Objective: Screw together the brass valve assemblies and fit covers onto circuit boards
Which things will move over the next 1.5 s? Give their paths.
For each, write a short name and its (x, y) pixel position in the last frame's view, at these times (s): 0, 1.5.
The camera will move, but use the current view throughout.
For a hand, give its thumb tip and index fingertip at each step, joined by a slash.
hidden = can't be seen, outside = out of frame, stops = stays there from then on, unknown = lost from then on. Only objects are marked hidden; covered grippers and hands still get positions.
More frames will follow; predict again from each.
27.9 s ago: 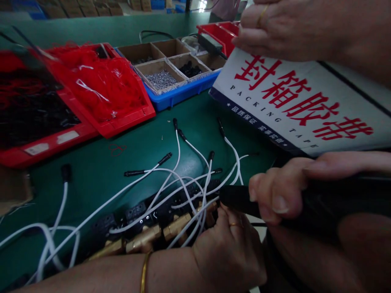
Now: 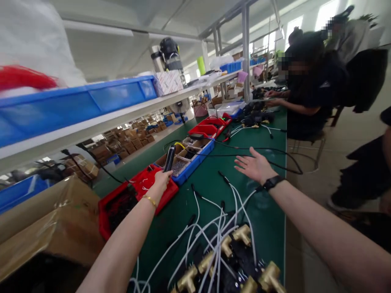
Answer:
black electric screwdriver: (169, 160) (157, 190)
group of brass valve assemblies with white cables: (220, 269) outside
left hand: (172, 170)/(171, 172) outside
right hand: (249, 152)/(242, 156) outside

